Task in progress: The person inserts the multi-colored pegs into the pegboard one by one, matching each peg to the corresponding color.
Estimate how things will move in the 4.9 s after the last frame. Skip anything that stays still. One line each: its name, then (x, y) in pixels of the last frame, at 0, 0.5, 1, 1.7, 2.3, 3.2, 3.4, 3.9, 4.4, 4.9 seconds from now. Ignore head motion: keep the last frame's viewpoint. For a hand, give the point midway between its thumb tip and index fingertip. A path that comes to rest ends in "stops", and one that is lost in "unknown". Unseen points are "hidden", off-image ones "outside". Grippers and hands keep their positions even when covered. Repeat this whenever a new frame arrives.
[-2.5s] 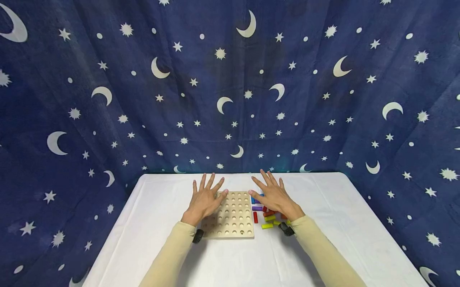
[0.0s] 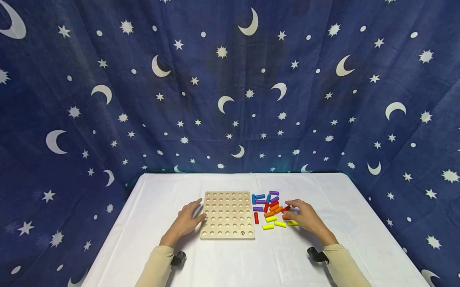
orange cylindrical peg: (285, 218) (285, 218) (286, 217) (284, 209) (264, 197) (232, 191) (227, 191) (214, 190) (209, 190) (209, 190)
right hand: (287, 209) (288, 216) (288, 218) (286, 209) (264, 199) (231, 193) (226, 193) (214, 192) (210, 192) (209, 193)

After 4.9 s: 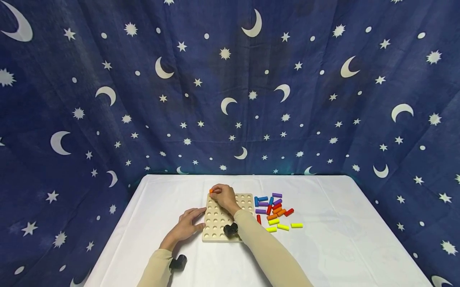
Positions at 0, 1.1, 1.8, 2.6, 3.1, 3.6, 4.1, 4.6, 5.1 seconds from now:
right hand: (211, 195) (211, 197) (224, 189) (242, 193) (263, 202) (281, 207) (293, 209) (299, 211) (294, 210)

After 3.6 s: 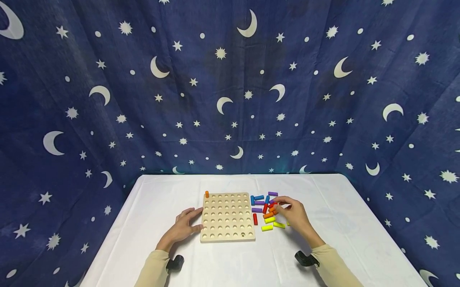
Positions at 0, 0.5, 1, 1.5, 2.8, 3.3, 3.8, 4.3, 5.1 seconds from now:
orange cylindrical peg: (277, 211) (277, 211) (277, 211) (277, 211) (275, 212) (274, 213) (277, 210) (273, 204) (258, 193)
right hand: (276, 205) (288, 207) (294, 209) (290, 208) (282, 212) (281, 213) (282, 208) (277, 200) (259, 193)

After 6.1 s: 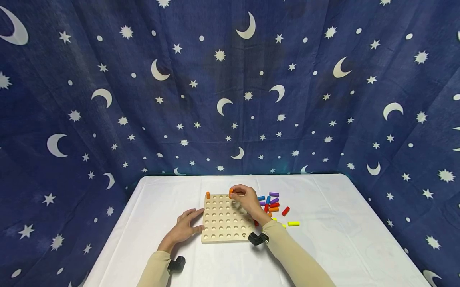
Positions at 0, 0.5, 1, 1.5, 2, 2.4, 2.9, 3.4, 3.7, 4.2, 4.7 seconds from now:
orange cylindrical peg: (231, 193) (222, 192) (217, 192) (215, 193) stops
right hand: (231, 193) (222, 194) (217, 194) (215, 194) (215, 196) (218, 193) (223, 193) (235, 197) (245, 199) (262, 200) (275, 203)

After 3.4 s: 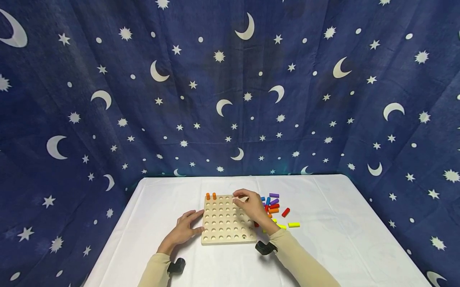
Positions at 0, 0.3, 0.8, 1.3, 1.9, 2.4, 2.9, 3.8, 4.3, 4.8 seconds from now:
orange cylindrical peg: (274, 210) (274, 210) (274, 210) (274, 210) (274, 210) (273, 211) (275, 207) (261, 197) (249, 194) (237, 195)
right hand: (235, 198) (245, 200) (262, 201) (276, 204) (281, 210) (280, 212) (280, 206) (263, 195) (250, 193) (238, 194)

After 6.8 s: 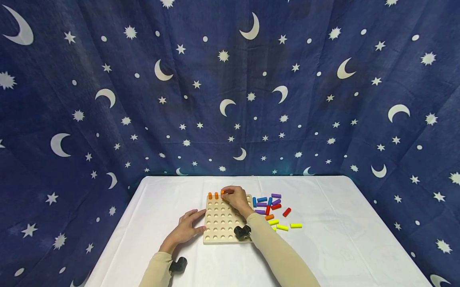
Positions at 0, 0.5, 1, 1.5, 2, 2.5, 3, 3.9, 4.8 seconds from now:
right hand: (223, 195) (223, 196) (227, 194) (232, 193) (241, 197) (254, 203) (266, 205) (275, 215) (275, 216)

